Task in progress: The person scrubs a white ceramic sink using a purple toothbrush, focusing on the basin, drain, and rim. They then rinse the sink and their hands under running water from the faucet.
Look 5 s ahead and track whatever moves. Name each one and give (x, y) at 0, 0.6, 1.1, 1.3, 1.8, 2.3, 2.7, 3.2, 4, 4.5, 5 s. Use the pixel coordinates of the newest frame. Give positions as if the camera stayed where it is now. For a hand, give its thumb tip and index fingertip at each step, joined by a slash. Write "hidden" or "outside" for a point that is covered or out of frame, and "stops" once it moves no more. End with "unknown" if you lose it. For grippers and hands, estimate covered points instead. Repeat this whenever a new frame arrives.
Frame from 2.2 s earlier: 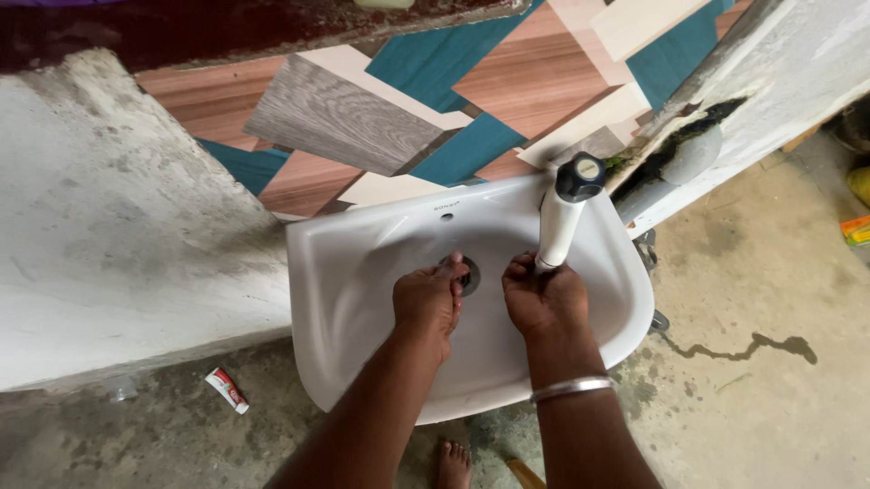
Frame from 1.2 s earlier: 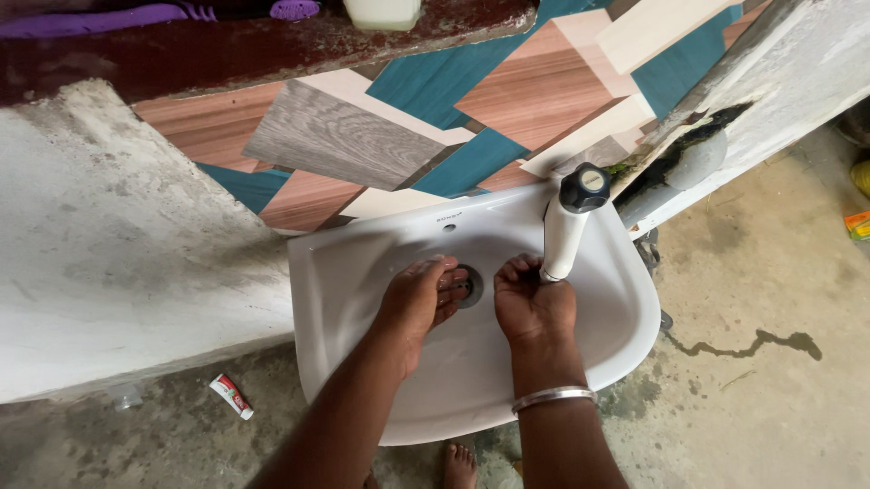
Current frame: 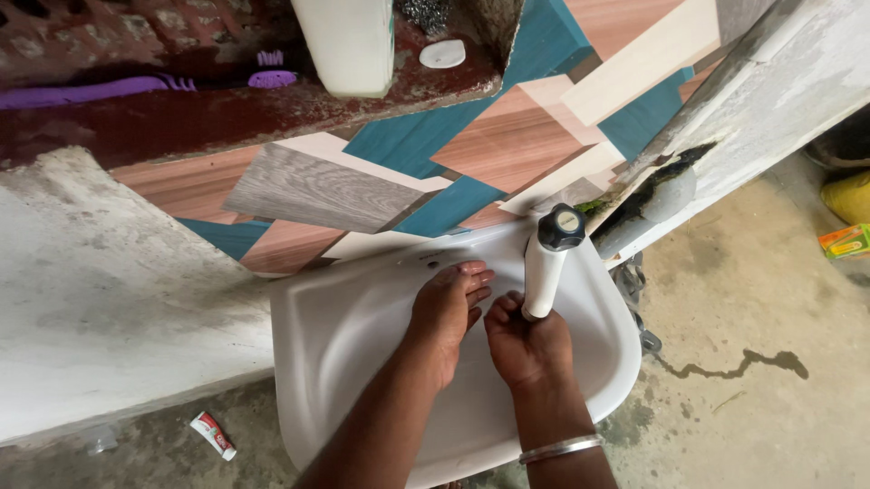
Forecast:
white faucet with black knob: (549, 259) (549, 259) (549, 259) (549, 259) (557, 236) (554, 245) (550, 244) (546, 244) (550, 242) (531, 253) (535, 248)
left hand: (468, 270)/(484, 268) (454, 276)/(481, 280) (499, 272)/(509, 264) (567, 253)/(525, 202) (526, 261)/(561, 196) (527, 261)/(564, 196) (548, 242)/(560, 195) (570, 239)/(553, 214) (583, 226)/(543, 225) (522, 268)/(513, 251) (514, 258)/(513, 247)
right hand: (526, 301)/(522, 295) (497, 320)/(496, 317) (613, 290)/(596, 282) (529, 306)/(515, 300) (487, 273)/(466, 267) (514, 292)/(509, 299) (588, 246)/(570, 235) (540, 296)/(510, 298) (482, 292)/(465, 296) (586, 206)/(564, 213) (547, 274)/(527, 278)

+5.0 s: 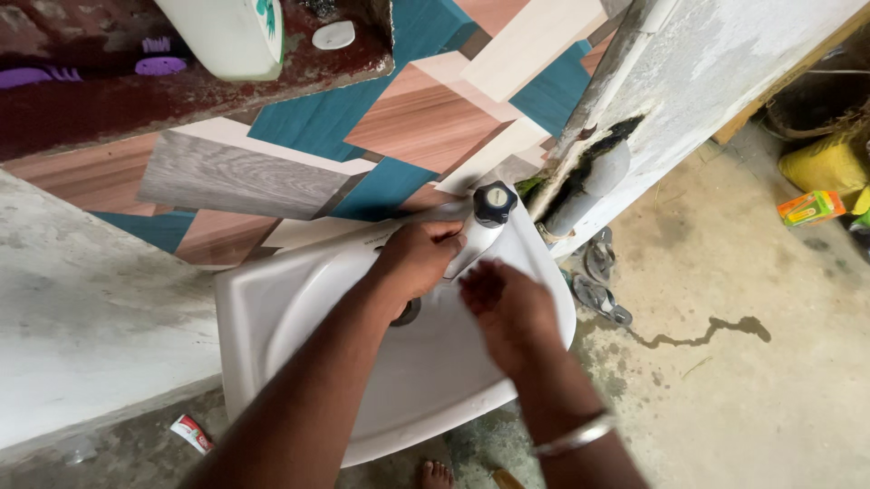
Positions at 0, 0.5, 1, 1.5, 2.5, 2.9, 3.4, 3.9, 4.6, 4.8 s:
left hand: (462, 239)/(464, 230) (452, 244)/(437, 269) (460, 327)/(480, 325) (405, 273)/(427, 276) (341, 306)/(367, 306) (425, 271)/(453, 272) (417, 280)/(443, 279) (373, 271)/(404, 266) (424, 282)/(449, 286) (338, 301)/(369, 291)
right hand: (495, 253)/(476, 258) (453, 276)/(448, 286) (533, 365)/(520, 361) (459, 274)/(449, 270) (449, 273)/(449, 273) (469, 271)/(453, 266) (455, 281)/(437, 276) (445, 272)/(432, 251) (461, 278)/(444, 277) (381, 297)/(357, 288)

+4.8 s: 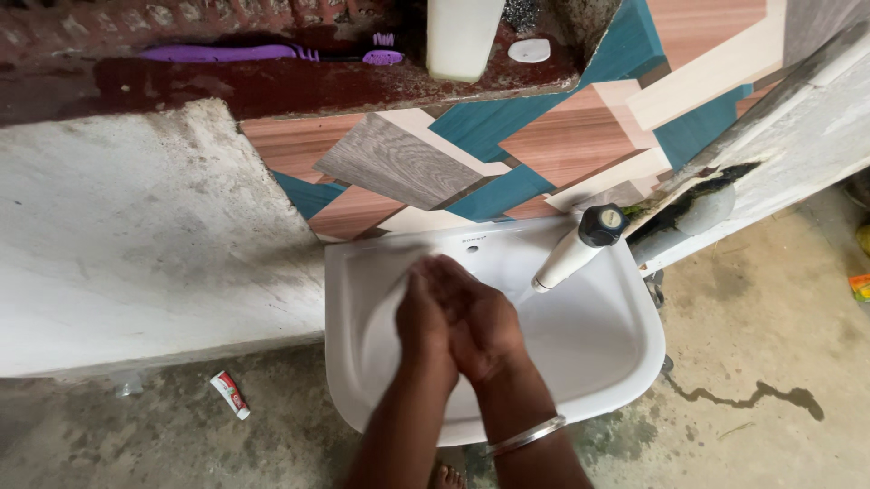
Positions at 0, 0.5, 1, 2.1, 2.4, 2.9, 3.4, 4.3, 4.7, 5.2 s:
white faucet with black knob: (582, 246) (582, 246) (582, 246) (582, 246) (582, 246) (582, 246) (581, 257) (584, 255) (581, 253) (614, 254)
left hand: (422, 273)/(449, 271) (473, 284)/(497, 293) (452, 358)/(459, 342) (491, 282)/(500, 277) (477, 272)/(477, 274) (387, 283)/(396, 282) (487, 312)/(482, 277) (542, 299)/(542, 256) (533, 299)/(539, 258) (387, 279)/(389, 254)
right hand: (462, 278)/(441, 265) (539, 281)/(535, 281) (547, 303)/(522, 308) (505, 277)/(492, 260) (588, 275)/(586, 299) (557, 300)/(538, 297) (606, 243)/(596, 232) (594, 198)/(621, 228) (591, 203)/(610, 231) (767, 294)/(741, 288)

